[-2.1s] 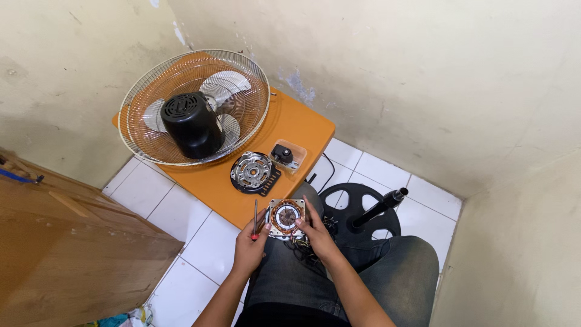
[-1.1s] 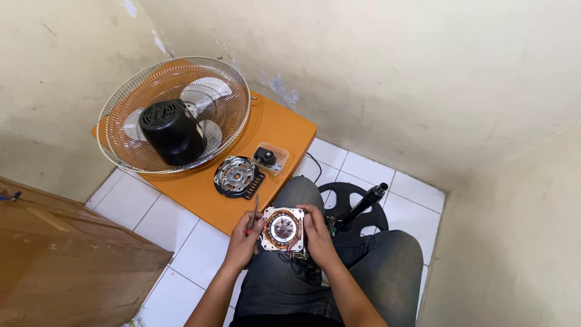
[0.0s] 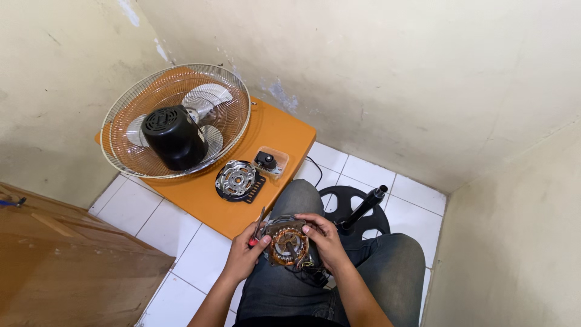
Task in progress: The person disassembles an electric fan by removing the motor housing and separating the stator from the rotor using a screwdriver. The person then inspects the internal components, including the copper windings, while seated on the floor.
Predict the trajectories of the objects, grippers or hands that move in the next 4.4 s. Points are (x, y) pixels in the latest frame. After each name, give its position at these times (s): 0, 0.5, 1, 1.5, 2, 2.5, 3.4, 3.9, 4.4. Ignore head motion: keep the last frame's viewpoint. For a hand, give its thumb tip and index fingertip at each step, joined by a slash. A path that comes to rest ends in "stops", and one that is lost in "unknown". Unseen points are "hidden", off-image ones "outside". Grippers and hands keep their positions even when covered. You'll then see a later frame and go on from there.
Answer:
red and black screwdriver: (256, 233) (255, 230) (256, 224) (256, 217) (264, 219) (262, 226) stops
left hand: (270, 236)/(268, 226) (264, 228)/(268, 227) (261, 229)/(268, 228) (263, 223)/(269, 224) (267, 227)/(273, 221) (264, 235)/(269, 223) (264, 235)/(267, 225) (269, 229)/(272, 233) (269, 228)/(272, 232)
right hand: (303, 227)/(297, 218) (300, 227)/(295, 217) (298, 227)/(298, 214) (297, 249)/(295, 218) (300, 257)/(298, 216) (307, 254)/(297, 219) (294, 234)/(289, 219) (300, 218)/(292, 215) (285, 274)/(296, 211)

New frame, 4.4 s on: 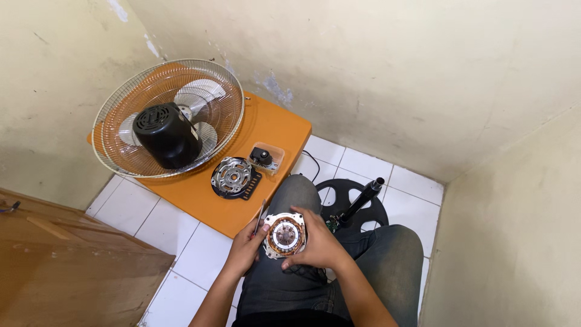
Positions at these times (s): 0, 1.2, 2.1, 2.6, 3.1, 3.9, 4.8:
red and black screwdriver: (259, 221) (261, 237) (260, 237) (260, 237) (257, 233) (259, 223) (260, 220)
left hand: (267, 225)/(270, 229) (284, 262)/(274, 216) (284, 268)/(275, 216) (284, 264)/(275, 216) (273, 237)/(271, 209) (270, 229)/(269, 219) (269, 227)/(270, 219)
right hand: (283, 270)/(293, 208) (289, 261)/(292, 210) (293, 264)/(292, 209) (294, 262)/(293, 207) (275, 262)/(281, 208) (273, 253)/(282, 211) (272, 251)/(282, 212)

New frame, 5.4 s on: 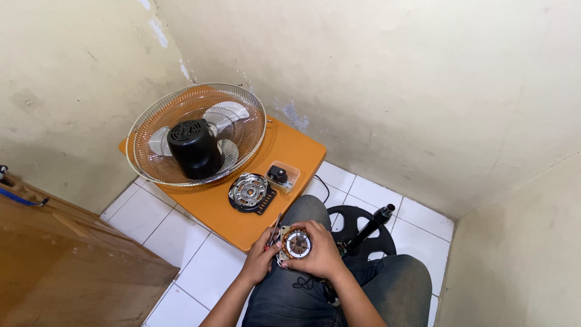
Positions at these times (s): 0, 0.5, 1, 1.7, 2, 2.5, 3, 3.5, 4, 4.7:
red and black screwdriver: (271, 236) (271, 235) (271, 236) (248, 229) (239, 226) (224, 221) (236, 234) (230, 229) (229, 222) (222, 206)
silver metal motor end cover: (249, 191) (249, 191) (249, 191) (248, 188) (246, 188) (250, 199) (261, 210) (249, 205) (249, 200) (250, 199)
left hand: (280, 242)/(281, 233) (279, 241)/(281, 233) (281, 241)/(281, 233) (258, 208)/(252, 198) (246, 205)/(246, 197) (231, 206)/(232, 204) (237, 216)/(238, 213) (228, 211)/(230, 208) (229, 206)/(232, 203) (239, 209)/(229, 205)

